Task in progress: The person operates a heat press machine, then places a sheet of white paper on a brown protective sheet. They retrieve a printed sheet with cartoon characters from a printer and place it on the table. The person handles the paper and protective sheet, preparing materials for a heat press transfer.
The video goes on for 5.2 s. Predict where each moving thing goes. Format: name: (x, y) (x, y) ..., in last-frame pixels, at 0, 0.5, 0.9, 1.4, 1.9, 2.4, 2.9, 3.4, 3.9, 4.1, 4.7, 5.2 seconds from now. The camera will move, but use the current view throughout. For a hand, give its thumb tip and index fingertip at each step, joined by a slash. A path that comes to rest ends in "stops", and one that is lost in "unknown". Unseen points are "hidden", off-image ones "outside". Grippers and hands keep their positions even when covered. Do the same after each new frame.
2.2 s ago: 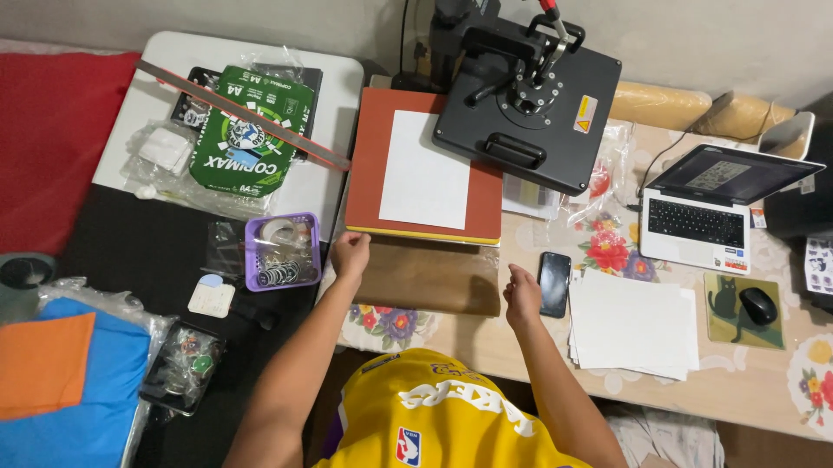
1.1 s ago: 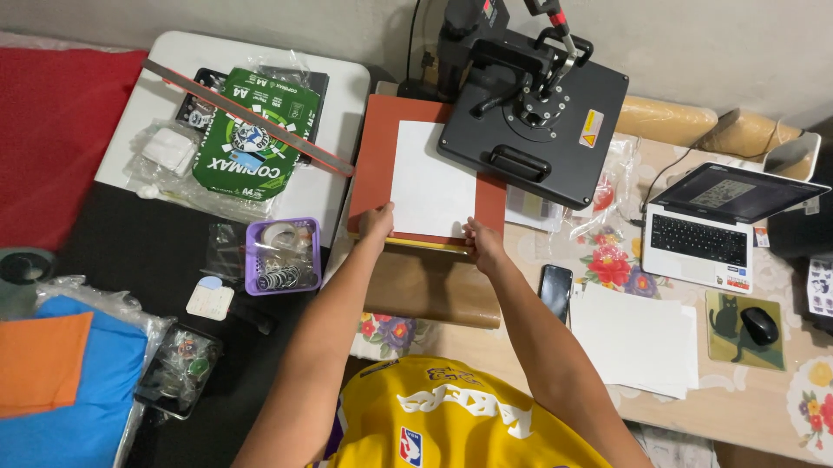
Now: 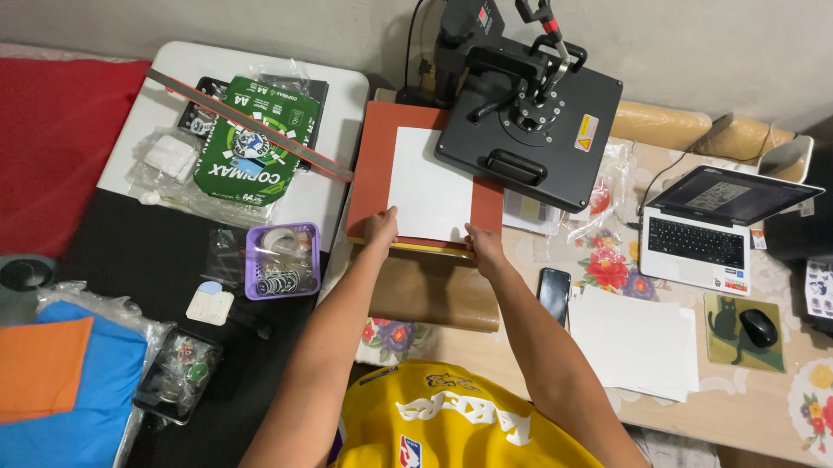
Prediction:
white paper sheet: (431, 186) (426, 186) (423, 197) (423, 197) (434, 213) (435, 227) (436, 240) (436, 219) (375, 202) (328, 238) outside outside
left hand: (397, 208)/(398, 229) (391, 204)/(384, 220) (372, 214)/(369, 226) (373, 223)/(366, 234) (373, 233)/(371, 246) (386, 237)/(385, 248) (389, 238)/(390, 245) (383, 227)/(385, 225) (317, 251)/(318, 246) (275, 303)/(272, 297) outside outside
right hand: (467, 225)/(465, 235) (461, 225)/(459, 239) (460, 244)/(469, 254) (453, 249)/(456, 258) (474, 264)/(477, 264) (472, 255)/(477, 259) (481, 254)/(484, 252) (485, 234)/(484, 228) (445, 211)/(440, 203) (400, 233)/(394, 228) (220, 414)/(211, 411) outside

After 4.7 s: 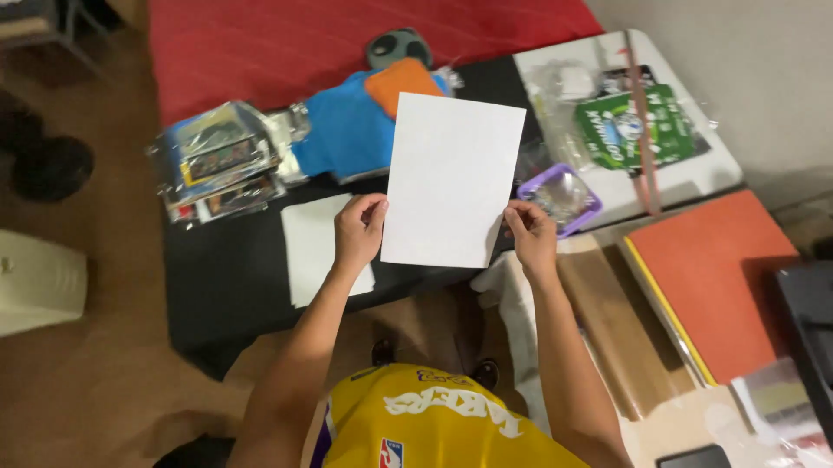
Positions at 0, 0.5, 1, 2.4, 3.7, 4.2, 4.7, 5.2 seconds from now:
white paper sheet: (452, 181) (341, 210) (330, 237) (317, 239) hidden hidden hidden hidden
left hand: (385, 201)/(386, 198) (293, 236)/(293, 232) (291, 255)/(292, 253) (334, 245)/(332, 238) (684, 357)/(682, 356) outside/(732, 467) outside outside
right hand: (510, 209)/(508, 203) (394, 215)/(392, 211) (372, 232)/(372, 228) (375, 254)/(378, 252) (690, 392)/(679, 394) outside outside outside

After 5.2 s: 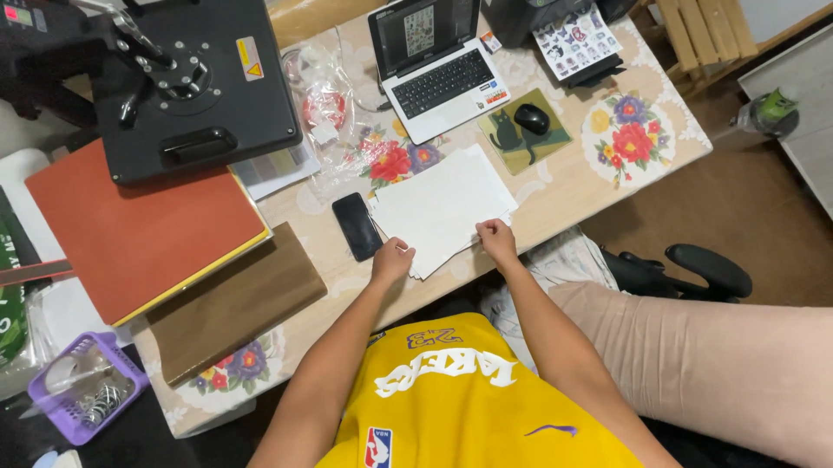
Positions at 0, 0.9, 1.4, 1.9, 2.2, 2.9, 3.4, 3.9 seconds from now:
white paper sheet: (441, 208) (438, 210) (440, 206) (437, 205) (450, 197) (436, 199) (455, 144) (425, 131)
left hand: (416, 251)/(408, 250) (409, 240)/(392, 247) (412, 238)/(395, 243) (412, 229)/(393, 230) (432, 203)/(416, 199) (475, 195)/(474, 187) (420, 114)/(409, 101) (372, 143)/(353, 119)
right hand: (477, 226)/(479, 227) (495, 204)/(500, 199) (497, 201)/(502, 193) (497, 195)/(499, 188) (502, 181)/(499, 179) (497, 166)/(491, 161) (488, 152)/(485, 134) (479, 132)/(473, 122)

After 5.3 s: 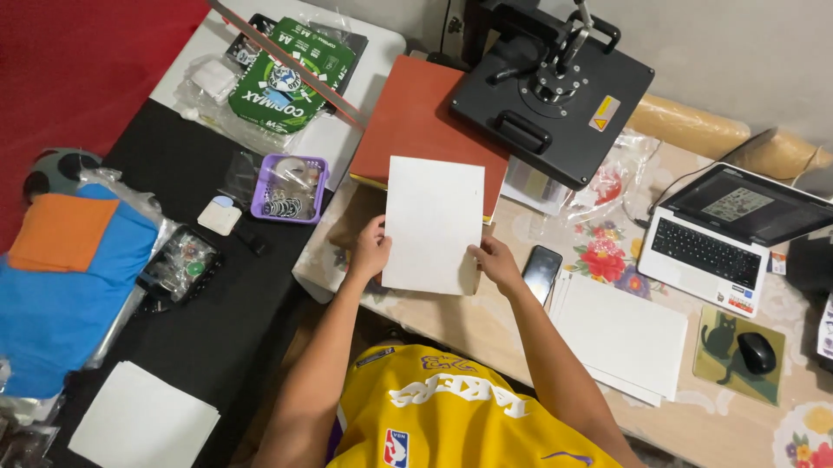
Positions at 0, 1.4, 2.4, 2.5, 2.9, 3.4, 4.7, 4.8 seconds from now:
white paper sheet: (433, 225) outside outside stops
brown protective sheet: (358, 224) (358, 224) (358, 224) (421, 261) (415, 265) (428, 227) (435, 249) (431, 248)
left hand: (390, 239)/(388, 216) (388, 179)/(391, 173) (345, 195)/(340, 194) (343, 212)/(336, 212) (344, 222)/(342, 224) (330, 148)/(325, 146) (361, 190)/(361, 193) (363, 188)/(362, 187)
right hand: (469, 245)/(471, 240) (458, 204)/(473, 201) (494, 236)/(507, 234) (488, 258)/(500, 260) (475, 273)/(477, 275) (529, 214)/(531, 216) (496, 234)/(499, 236) (503, 232)/(509, 230)

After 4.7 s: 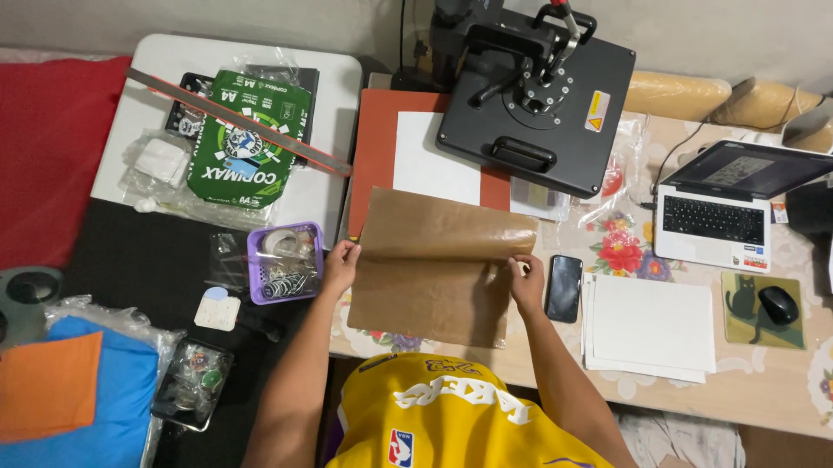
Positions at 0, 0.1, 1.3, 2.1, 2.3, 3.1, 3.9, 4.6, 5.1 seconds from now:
brown protective sheet: (440, 266) (437, 267) (433, 230) (432, 209) (433, 207) (432, 206) (437, 182) (434, 174) (434, 169)
left hand: (360, 244)/(359, 245) (363, 242)/(359, 239) (358, 238)/(350, 234) (353, 197)/(351, 197) (352, 195)/(351, 195) (355, 206)/(349, 204) (352, 199)/(350, 195) (353, 210)/(352, 207) (349, 213)/(350, 210)
right hand: (512, 256)/(515, 256) (520, 254)/(525, 250) (513, 244)/(517, 240) (511, 228)/(531, 223) (504, 240)/(512, 239) (512, 231)/(516, 231) (518, 208)/(524, 202) (522, 223)/(523, 217) (518, 222)/(522, 218)

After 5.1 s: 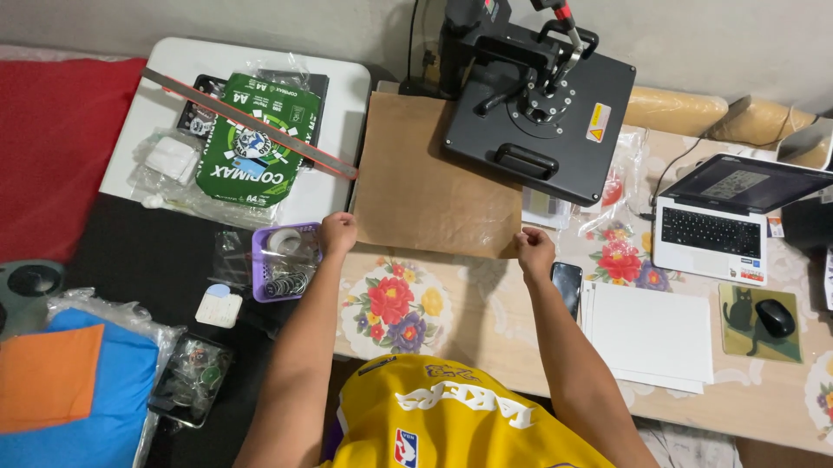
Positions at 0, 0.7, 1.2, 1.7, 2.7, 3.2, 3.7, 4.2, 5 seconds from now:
left hand: (351, 220)/(352, 217) (339, 235)/(333, 230) (452, 340)/(452, 338) (466, 326)/(466, 322) (573, 365)/(571, 366) (587, 358)/(584, 360) (646, 368)/(643, 371) (652, 358)/(651, 360) (681, 346)/(680, 348)
right hand: (518, 234)/(523, 230) (537, 252)/(539, 252) (488, 351)/(491, 362) (524, 396)/(526, 396) (667, 408)/(663, 409) (751, 370)/(741, 370) outside/(832, 313) outside outside

